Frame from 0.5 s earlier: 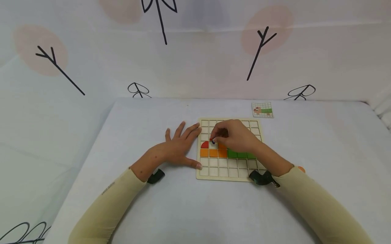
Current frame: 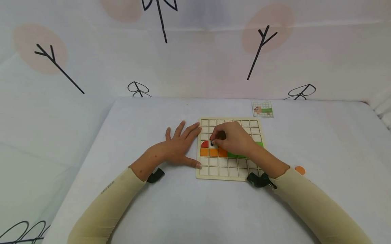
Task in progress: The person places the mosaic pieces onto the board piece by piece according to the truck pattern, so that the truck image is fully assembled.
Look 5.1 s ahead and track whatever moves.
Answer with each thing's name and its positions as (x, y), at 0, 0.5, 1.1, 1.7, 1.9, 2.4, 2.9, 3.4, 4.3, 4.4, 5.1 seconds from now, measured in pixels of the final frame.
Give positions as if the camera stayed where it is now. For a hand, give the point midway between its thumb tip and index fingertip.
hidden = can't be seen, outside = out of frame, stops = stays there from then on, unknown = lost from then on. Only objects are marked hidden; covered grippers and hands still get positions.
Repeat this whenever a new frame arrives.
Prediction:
orange round mosaic piece: hidden hidden (277, 175) (277, 175) (277, 175) (278, 176) (274, 171) (254, 161) stops
right hand: (218, 142) (217, 145) (229, 138) (278, 161) (285, 170) (285, 179) (281, 173) (261, 163) (277, 161) (286, 161) (304, 172)

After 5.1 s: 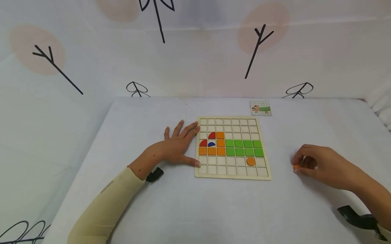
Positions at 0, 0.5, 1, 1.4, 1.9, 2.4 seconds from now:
light orange round mosaic piece: (297, 167) (282, 164) (231, 156) (213, 158) stops
right hand: (302, 170) (286, 167) (235, 158) (218, 159) (215, 160) (222, 155)

